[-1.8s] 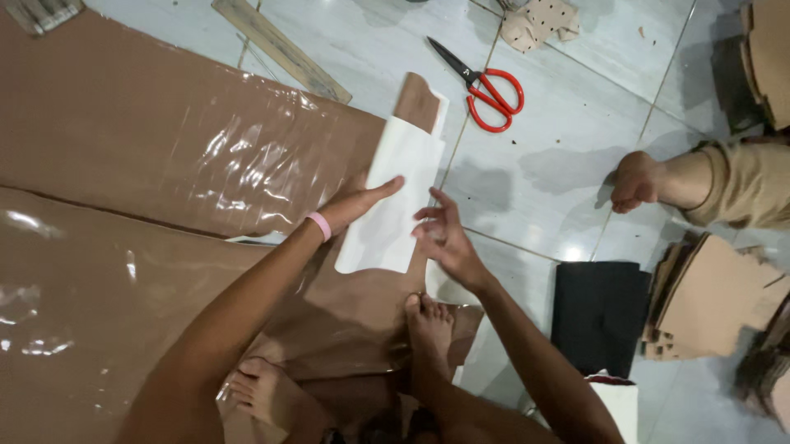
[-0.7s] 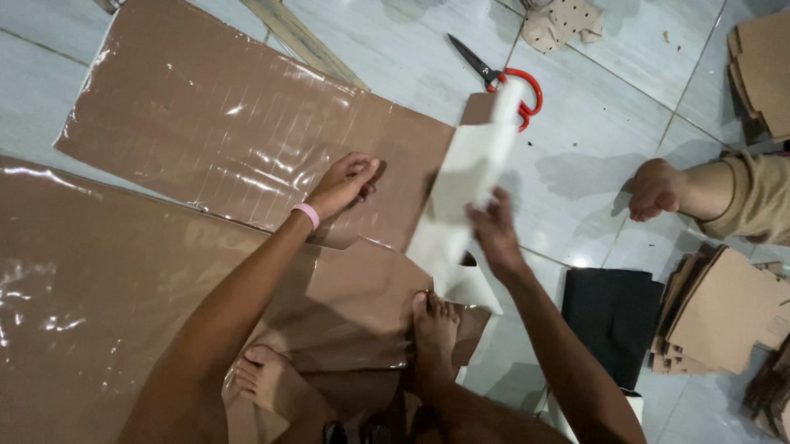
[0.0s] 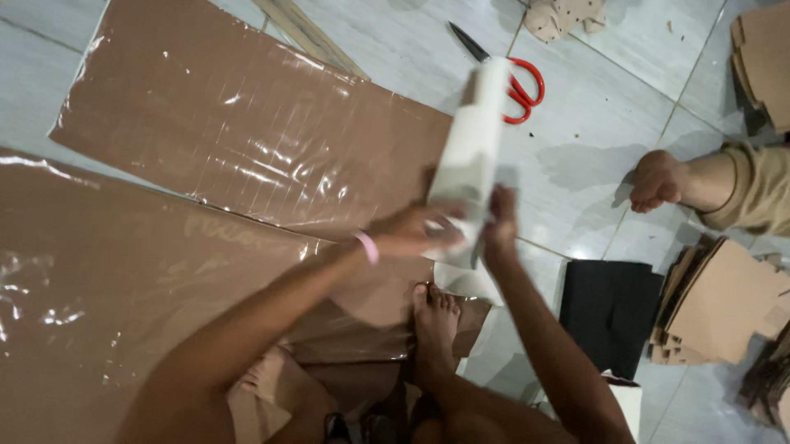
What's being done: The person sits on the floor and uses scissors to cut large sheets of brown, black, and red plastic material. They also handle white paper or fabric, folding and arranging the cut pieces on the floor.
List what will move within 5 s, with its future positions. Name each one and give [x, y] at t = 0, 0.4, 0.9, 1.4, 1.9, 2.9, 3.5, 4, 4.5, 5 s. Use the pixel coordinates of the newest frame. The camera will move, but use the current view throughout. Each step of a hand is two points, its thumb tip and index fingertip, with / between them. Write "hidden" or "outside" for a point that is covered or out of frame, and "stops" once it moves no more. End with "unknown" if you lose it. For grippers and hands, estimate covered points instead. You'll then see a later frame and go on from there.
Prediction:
red-handled scissors: [511, 79] [511, 79] [511, 79] [511, 79] [502, 84] [394, 284] [363, 268] [371, 271] [372, 271] [366, 264]
folded brown sheet with white backing: [383, 160] [392, 168] [400, 131] [362, 137] [362, 137] [362, 137] [352, 146] [348, 149] stops
left hand: [456, 245]/[467, 215] [335, 150]/[302, 106] [184, 142]/[109, 157] [179, 280]/[100, 271] [330, 252]/[307, 233] [357, 234]/[353, 220] [362, 237]/[355, 224] stops
right hand: [509, 193]/[493, 184] [483, 214]/[494, 208] [530, 153]/[548, 145] [520, 120]/[522, 103] [502, 120]/[516, 80] [408, 293]/[403, 296] [377, 272]/[381, 285] [376, 276]/[384, 297] [377, 275]/[386, 293] [376, 265]/[382, 275]

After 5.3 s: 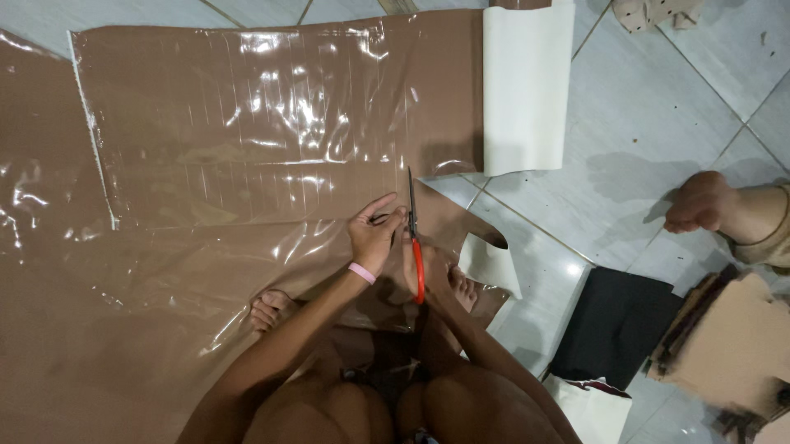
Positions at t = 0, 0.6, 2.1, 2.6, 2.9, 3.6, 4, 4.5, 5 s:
red-handled scissors: [415, 239] [415, 233] [412, 187] [413, 183] [408, 173] [406, 166] [401, 162] [403, 150] [405, 141]
folded brown sheet with white backing: [389, 109] [388, 111] [386, 110] [388, 110] [384, 110] [381, 98] stops
left hand: [402, 211]/[396, 194] [401, 220]/[397, 201] [394, 222]/[391, 199] [380, 219]/[387, 211] [228, 136]/[181, 98] [218, 129]/[178, 97] stops
right hand: [404, 234]/[407, 254] [408, 233]/[410, 240] [406, 189]/[407, 206] [404, 178]/[409, 208] [401, 167]/[404, 191] [400, 172]/[403, 182] [394, 165]/[396, 186] [395, 150]/[402, 173] [403, 161]/[405, 159]

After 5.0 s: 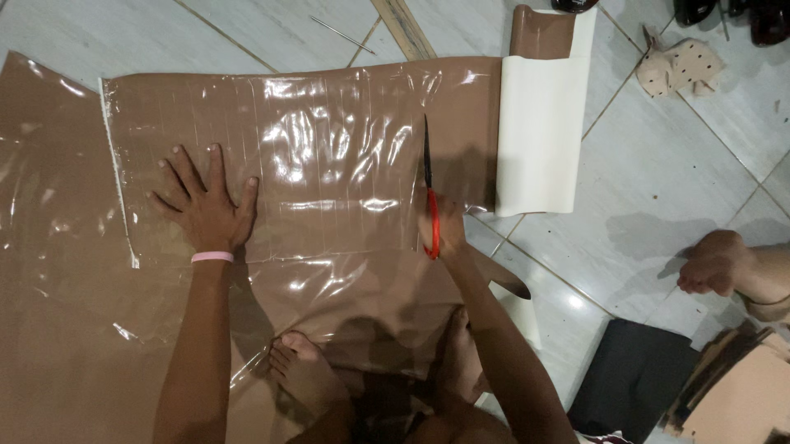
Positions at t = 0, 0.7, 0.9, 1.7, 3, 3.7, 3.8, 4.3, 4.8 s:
red-handled scissors: [430, 189] [429, 173] [428, 160] [430, 148] [602, 244] stops
folded brown sheet with white backing: [410, 150] [410, 148] [410, 148] [409, 147] [527, 130] stops
rectangular brown piece with white backing: hidden hidden hidden hidden [217, 150] [249, 165] [259, 167] [315, 181] [358, 178]
left hand: [253, 179]/[215, 147] [254, 179]/[215, 147] [253, 179]/[215, 147] [252, 180]/[214, 147] [269, 197]/[204, 157] [145, 200]/[73, 221] [139, 207]/[85, 217] [192, 221]/[169, 219] [199, 225]/[192, 232]
right hand: [426, 207]/[427, 204] [425, 201]/[429, 188] [421, 202]/[430, 175] [421, 170]/[425, 160] [585, 253]/[601, 265] [387, 153]/[394, 130] [394, 155]/[399, 133] [447, 191]/[464, 159] [517, 186]/[517, 174]

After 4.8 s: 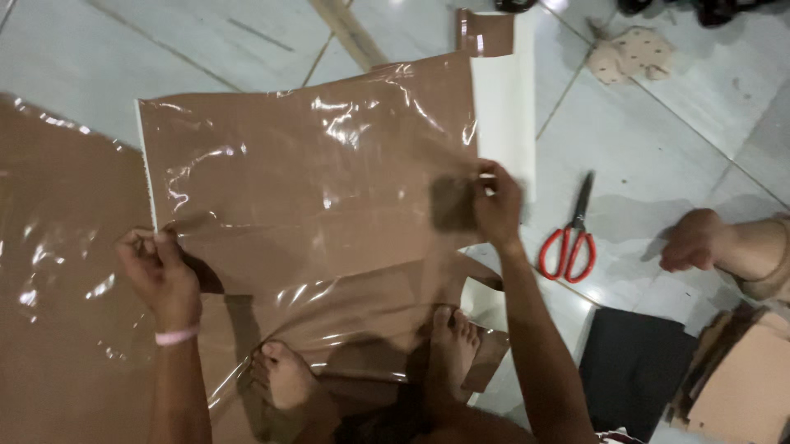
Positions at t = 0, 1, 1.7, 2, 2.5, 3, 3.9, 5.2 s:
folded brown sheet with white backing: [504, 105] [504, 105] [435, 117] [476, 115] [494, 110] [703, 137] [674, 146] [674, 146]
rectangular brown piece with white backing: [315, 179] [466, 143] [534, 135] [780, 108] [716, 138] hidden hidden hidden
glossy black plastic sheet: [636, 374] [636, 374] [636, 374] [636, 374] [636, 374] [636, 374] outside [259, 177]
left hand: [167, 235]/[161, 241] [411, 176]/[373, 155] [429, 179]/[375, 154] [434, 155]/[421, 154] [482, 162]/[455, 143] [654, 183]/[627, 139] [487, 195]/[497, 181] [214, 251]/[184, 247]
right hand: [476, 177]/[475, 166] [539, 168]/[547, 152] [580, 173]/[598, 156] [718, 183]/[752, 155] [514, 177]/[546, 154] [710, 188]/[753, 186] outside [309, 263]/[277, 263]

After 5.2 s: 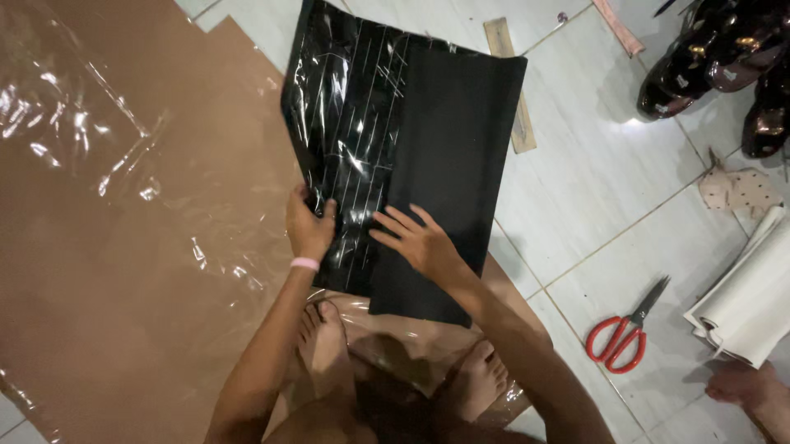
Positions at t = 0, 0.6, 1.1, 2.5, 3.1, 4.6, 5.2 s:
glossy black plastic sheet: [401, 160] [417, 172] [406, 167] [362, 150] [348, 160] [483, 182] [459, 188]
left hand: [325, 205]/[305, 192] [284, 184]/[269, 172] [254, 177]/[239, 164] [249, 182]/[210, 168] [265, 181]/[230, 165] unknown
right hand: [405, 247]/[381, 235] [576, 299]/[576, 274] [490, 234]/[507, 216] [427, 275]/[446, 244] [440, 252]/[430, 242] [757, 314]/[774, 305] [643, 272]/[658, 255]

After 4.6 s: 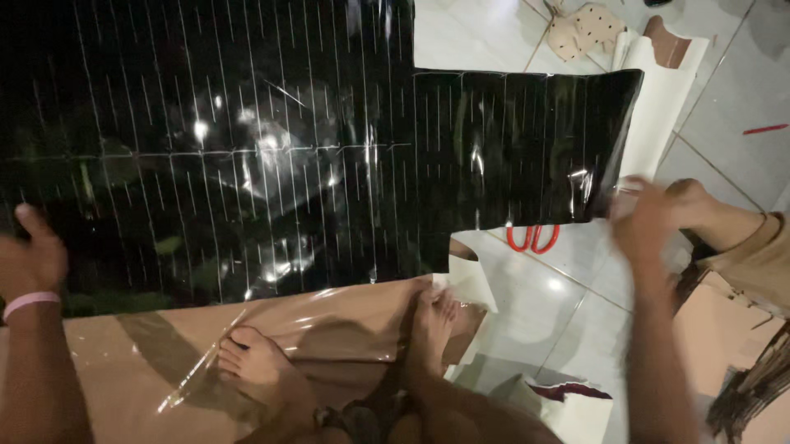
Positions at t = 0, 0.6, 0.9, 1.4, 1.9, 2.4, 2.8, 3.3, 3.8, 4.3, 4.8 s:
red-handled scissors: [532, 236] [532, 236] [513, 256] [475, 331] [444, 333] [432, 318] [432, 315] [433, 316] [431, 316] [432, 307] [431, 299]
glossy black plastic sheet: [290, 150] [279, 163] [285, 165] [294, 162] [308, 162] [306, 170] [298, 178] [298, 182] [303, 187] [307, 193] [305, 195]
right hand: [613, 200]/[624, 185] [505, 191]/[514, 169] [495, 268]/[523, 260] [475, 327]/[461, 333] [435, 334]/[431, 357] [428, 326]/[425, 326] [428, 328]/[429, 330] [427, 325]/[425, 319] [423, 328]/[423, 323] [425, 314]/[422, 310] [424, 307]/[422, 304]

